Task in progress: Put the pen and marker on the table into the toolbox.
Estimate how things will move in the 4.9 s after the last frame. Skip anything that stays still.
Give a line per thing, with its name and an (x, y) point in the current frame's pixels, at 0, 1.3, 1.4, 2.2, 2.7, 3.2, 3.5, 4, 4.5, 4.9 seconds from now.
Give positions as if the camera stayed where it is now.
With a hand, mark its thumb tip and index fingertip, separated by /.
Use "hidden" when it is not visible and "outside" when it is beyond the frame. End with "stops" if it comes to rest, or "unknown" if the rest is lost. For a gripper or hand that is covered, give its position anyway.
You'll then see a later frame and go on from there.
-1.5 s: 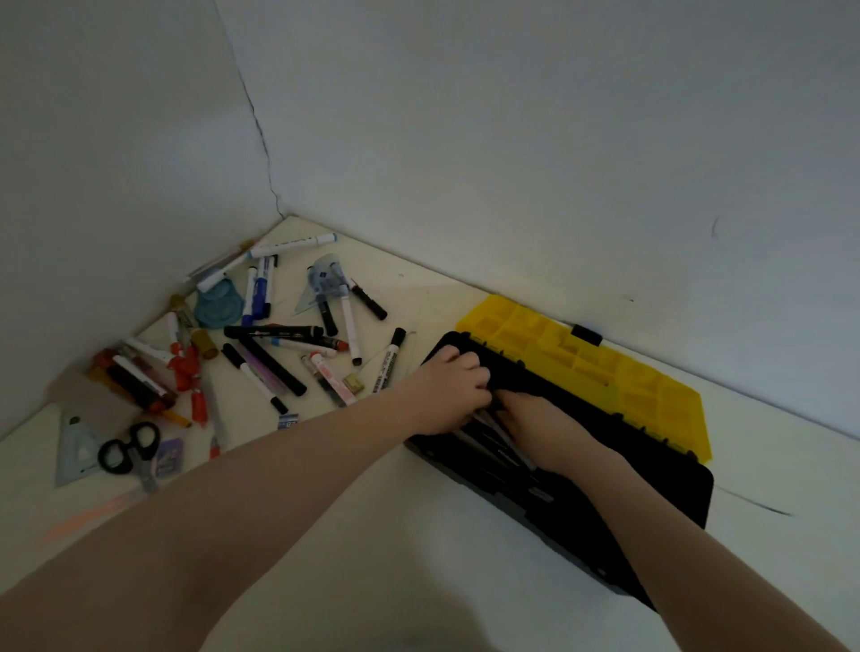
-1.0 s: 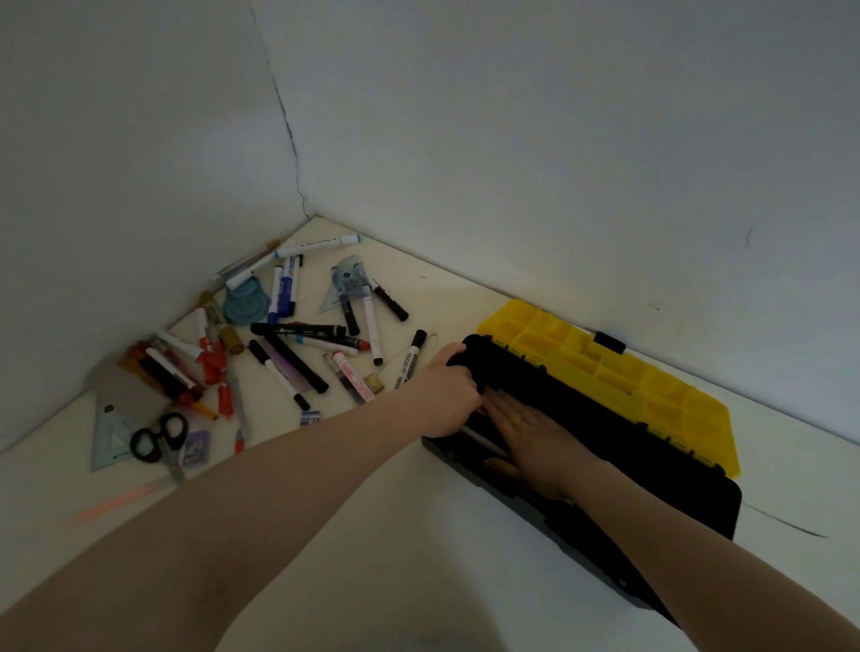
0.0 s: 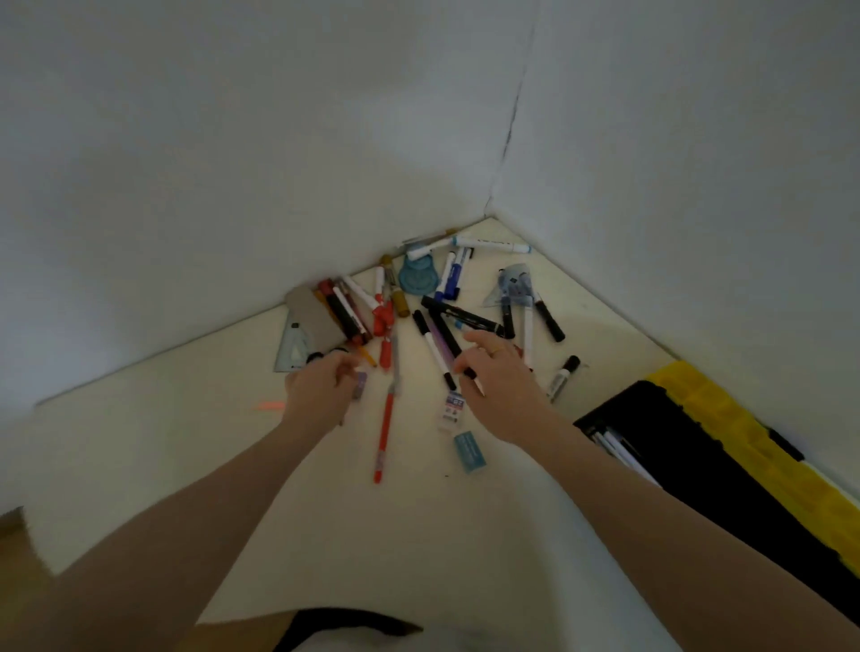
orange and brown pencils: (361, 352) (334, 318) (328, 314) (327, 329) (443, 268) (433, 276) (453, 283) (467, 303) (464, 316) (387, 371)
white pens with blue and red caps: (349, 311) (349, 311) (349, 311) (349, 311) (368, 300) (372, 305) (374, 300) (370, 291) (369, 275) (326, 323)
black marker with red ends: (339, 312) (339, 312) (339, 312) (339, 312) (339, 312) (346, 293) (347, 293) (339, 298) (331, 324) (331, 324)
left hand: (345, 369)/(356, 362) (290, 341)/(296, 349) (288, 335)/(297, 343) (297, 336)/(310, 344) (370, 325)/(382, 318) (383, 305)/(362, 313) (376, 306)/(365, 312) (363, 305)/(361, 309) (377, 294)/(373, 302) (329, 336)/(330, 349)
right hand: (462, 370)/(455, 366) (352, 319)/(363, 319) (335, 324)/(348, 322) (343, 352)/(350, 348) (439, 287)/(436, 297) (427, 295)/(425, 299) (445, 299)/(444, 304) (459, 316)/(454, 321) (452, 341)/(454, 345) (385, 394)/(397, 400)

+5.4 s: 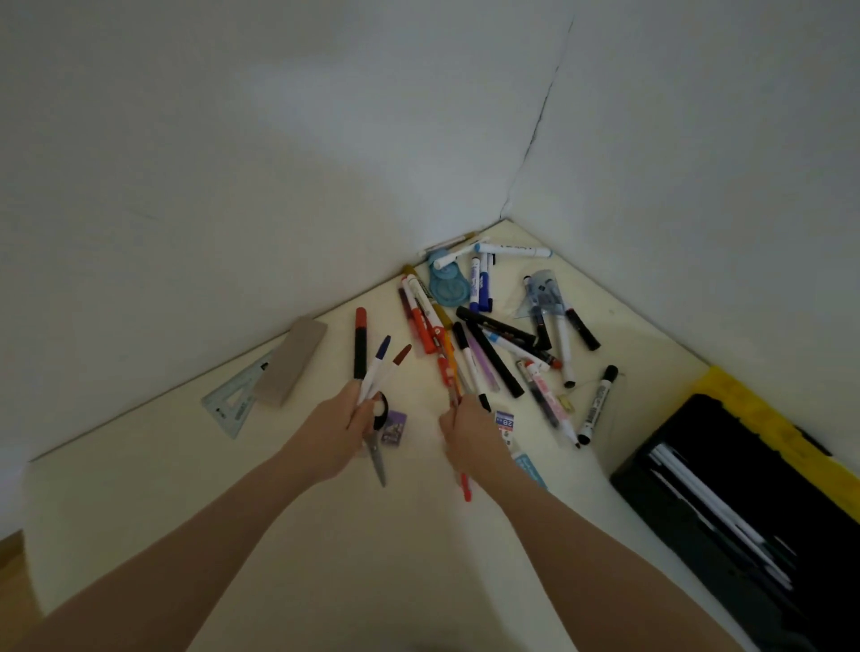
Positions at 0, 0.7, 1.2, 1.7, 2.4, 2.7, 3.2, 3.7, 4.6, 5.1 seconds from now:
orange and brown pencils: (451, 374) (713, 415) hidden hidden hidden hidden hidden hidden hidden (782, 548)
white pens with blue and red caps: (375, 378) (763, 495) (728, 529) hidden hidden hidden hidden hidden hidden hidden
slim red pen: (465, 481) (756, 454) hidden hidden hidden hidden hidden hidden hidden hidden
white markers with red caps: (421, 315) (421, 315) (421, 315) (421, 315) (421, 315) (421, 315) (418, 300) (410, 291) (550, 321) (786, 483)
black markers, one red-tipped: (505, 332) (505, 332) (505, 332) (505, 332) (505, 332) (505, 332) (486, 322) (489, 309) (643, 375) (855, 480)
left hand: (373, 398)/(370, 412) (740, 473)/(710, 472) (695, 489)/(698, 494) (684, 457)/(679, 461) (470, 352)/(479, 348) (425, 326)/(423, 326) (437, 308)/(413, 308) (428, 322)/(411, 315) (570, 332)/(569, 334) (772, 476)/(823, 478)
right hand: (452, 408)/(453, 418) (757, 466)/(737, 458) (732, 495)/(708, 467) (670, 475)/(647, 450) (566, 357)/(561, 367) (515, 321)/(507, 311) (503, 333)/(505, 327) (500, 332)/(504, 324) (625, 363)/(612, 363) outside/(833, 487)

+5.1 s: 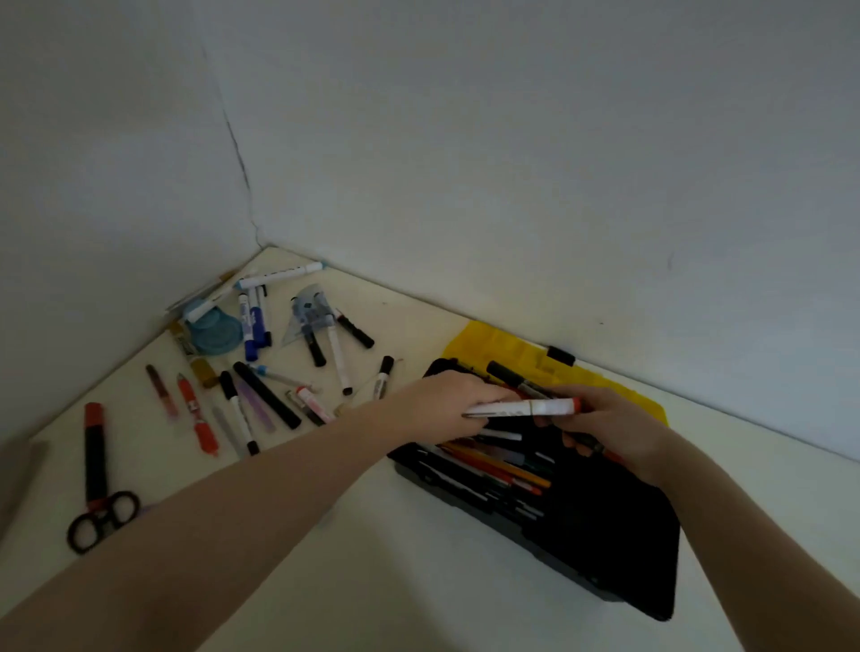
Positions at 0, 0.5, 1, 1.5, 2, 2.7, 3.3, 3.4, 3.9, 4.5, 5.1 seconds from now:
white markers with red caps: (517, 407) (475, 469) (461, 468) (476, 467) (476, 467) (476, 467) (476, 467) (476, 467) (476, 467) (476, 467) hidden
black markers, one red-tipped: (531, 391) (538, 439) hidden hidden hidden hidden hidden hidden hidden hidden hidden
red gel pen: (196, 414) (196, 414) (196, 414) (196, 414) (196, 414) (196, 414) (176, 382) (179, 382) (203, 407) (287, 363) (496, 479)
pink-white marker and gray pen: (313, 406) (313, 406) (313, 406) (313, 406) (313, 406) (293, 399) (306, 404) (327, 422) (287, 418) (400, 373) (513, 430)
thin dark red pen: (163, 393) (163, 393) (163, 393) (163, 393) (163, 393) (163, 393) (137, 404) (139, 410) (141, 425) (147, 430) (147, 430)
left hand: (487, 413)/(524, 397) (458, 463)/(469, 457) (445, 444)/(463, 444) (451, 449)/(472, 408) (458, 438)/(458, 423) (174, 446)/(177, 422) (226, 405)/(191, 394) (217, 408)/(194, 398) (204, 436)/(207, 440) (299, 383)/(310, 391) (464, 453)/(485, 452)
right hand: (551, 418)/(527, 402) (539, 449)/(514, 435) (462, 451)/(443, 426) (494, 457)/(490, 422) (462, 435)/(470, 425) (302, 406)/(303, 398) (299, 414)/(328, 374) (304, 410)/(327, 378) (294, 427)/(299, 419) (374, 344)/(360, 369) (492, 430)/(483, 430)

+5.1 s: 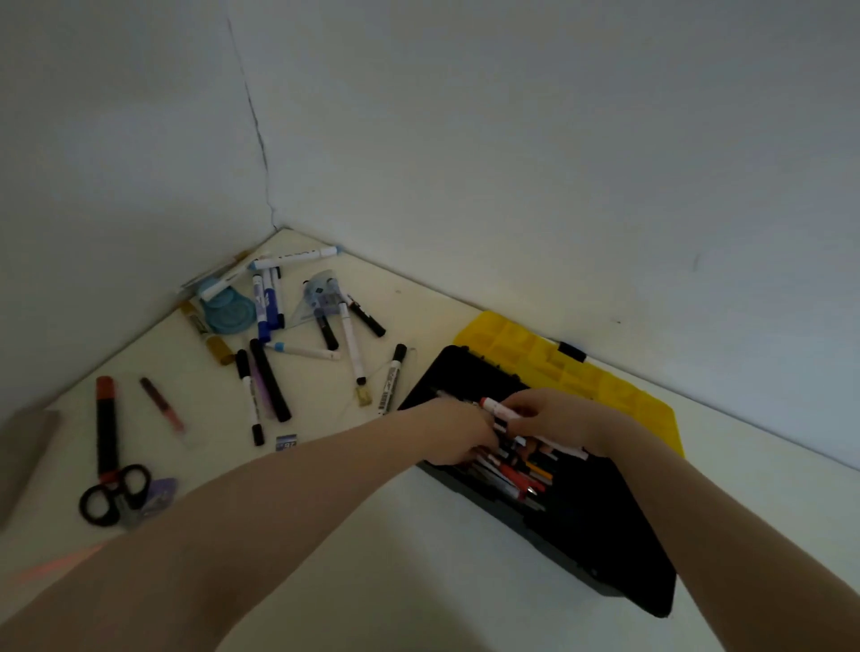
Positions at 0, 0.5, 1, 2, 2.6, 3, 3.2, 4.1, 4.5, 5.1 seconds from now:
red gel pen: (508, 473) (490, 470) hidden hidden hidden hidden hidden hidden hidden hidden
thin dark red pen: (163, 405) (163, 405) (163, 405) (163, 405) (187, 371) (225, 365) (229, 366) hidden hidden hidden
white marker with black ends: (250, 398) (250, 398) (250, 398) (250, 398) (250, 398) (258, 390) (253, 392) (333, 391) (502, 458) hidden
black marker and purple pen: (270, 380) (270, 380) (270, 380) (256, 369) (268, 363) (297, 365) (306, 372) (377, 344) (482, 401) hidden
left hand: (476, 445)/(496, 445) (430, 421)/(440, 429) (431, 427)/(439, 431) (123, 430)/(121, 410) (196, 397)/(173, 376) (260, 382)/(232, 385) (257, 391)/(232, 386) (334, 399)/(320, 400) (487, 451)/(492, 440) (446, 443)/(468, 440)
right hand: (506, 424)/(496, 423) (439, 424)/(433, 403) (420, 440)/(431, 389) (253, 393)/(263, 380) (273, 383)/(281, 369) (287, 376)/(290, 365) (289, 370)/(287, 371) (368, 333)/(363, 359) (483, 405)/(477, 413) (463, 425)/(446, 406)

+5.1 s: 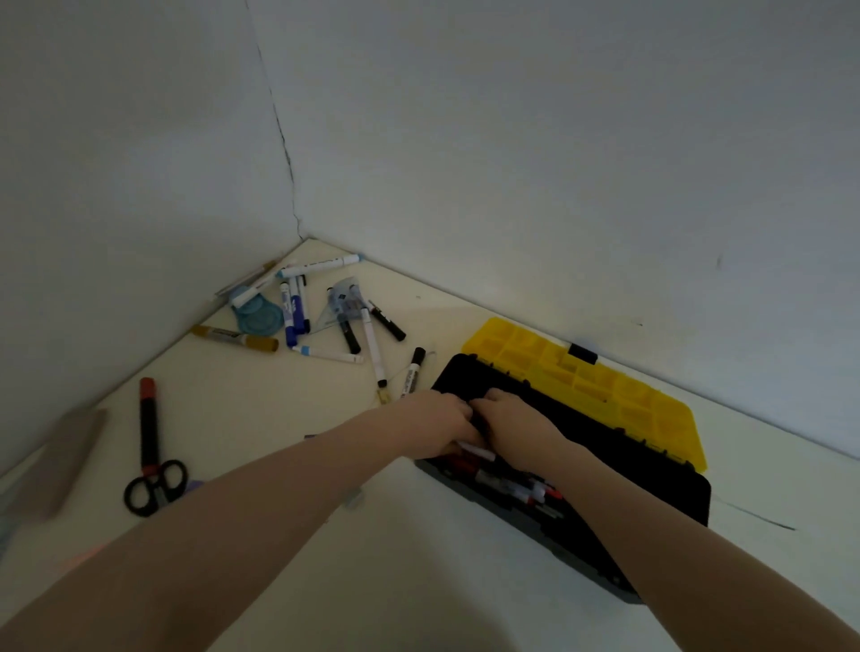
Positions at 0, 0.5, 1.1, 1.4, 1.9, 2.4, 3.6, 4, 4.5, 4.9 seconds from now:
black marker with red ends: (149, 428) (149, 428) (149, 428) (149, 428) (149, 428) (147, 403) (332, 365) (303, 374) (317, 374) (356, 361)
gold marker: (235, 337) (235, 337) (235, 337) (235, 337) (235, 337) (235, 337) (359, 307) (340, 321) (372, 341) (444, 339)
left hand: (464, 443)/(486, 441) (464, 429)/(479, 407) (460, 424)/(467, 390) (463, 420)/(464, 408) (256, 425)/(264, 396) (167, 423)/(143, 422) (319, 362)/(332, 351) (286, 392)/(290, 381) (330, 388)/(319, 396) (365, 373)/(361, 382)
right hand: (481, 427)/(464, 407) (475, 436)/(470, 388) (464, 437)/(472, 398) (463, 439)/(455, 398) (323, 393)/(342, 406) (250, 372)/(248, 359) (341, 306)/(341, 312) (320, 316)/(321, 328) (378, 333)/(364, 335) (436, 353)/(438, 343)

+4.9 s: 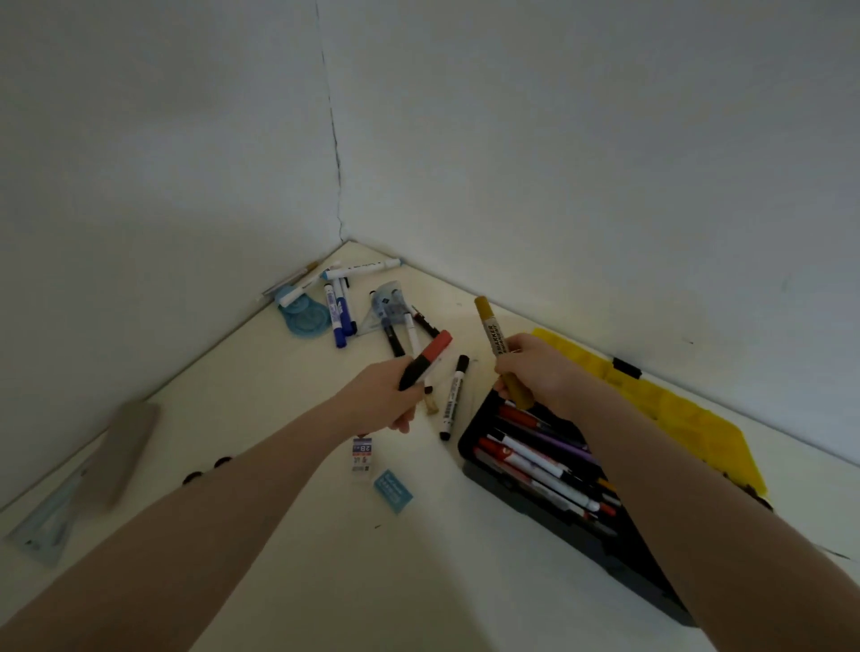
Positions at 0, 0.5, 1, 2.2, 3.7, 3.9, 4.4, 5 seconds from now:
black marker with red ends: (417, 368) (326, 358) (355, 358) (551, 470) hidden hidden hidden hidden
gold marker: (501, 350) (410, 342) (426, 326) (542, 418) hidden hidden hidden hidden
slim white marker: (414, 339) (405, 319) (397, 299) hidden hidden hidden hidden hidden
whiteboard marker with black cap: (453, 397) (453, 397) (453, 397) (453, 397) (446, 392) (426, 319) (413, 298) (412, 311)
black and white marker: (425, 324) (425, 324) (425, 324) (425, 324) (425, 324) (425, 324) (405, 304) (439, 360)
left hand: (425, 381)/(422, 389) (338, 368)/(334, 377) (370, 366)/(365, 374) (516, 437)/(513, 431) (329, 366)/(339, 361) (331, 340)/(338, 333) (337, 296)/(329, 298) (343, 313)/(337, 312)
right hand: (494, 364)/(493, 353) (422, 358)/(423, 356) (419, 352)/(427, 349) (556, 428)/(547, 418) (441, 377)/(443, 388) (428, 333)/(432, 337) (418, 310)/(421, 307) (418, 337)/(422, 333)

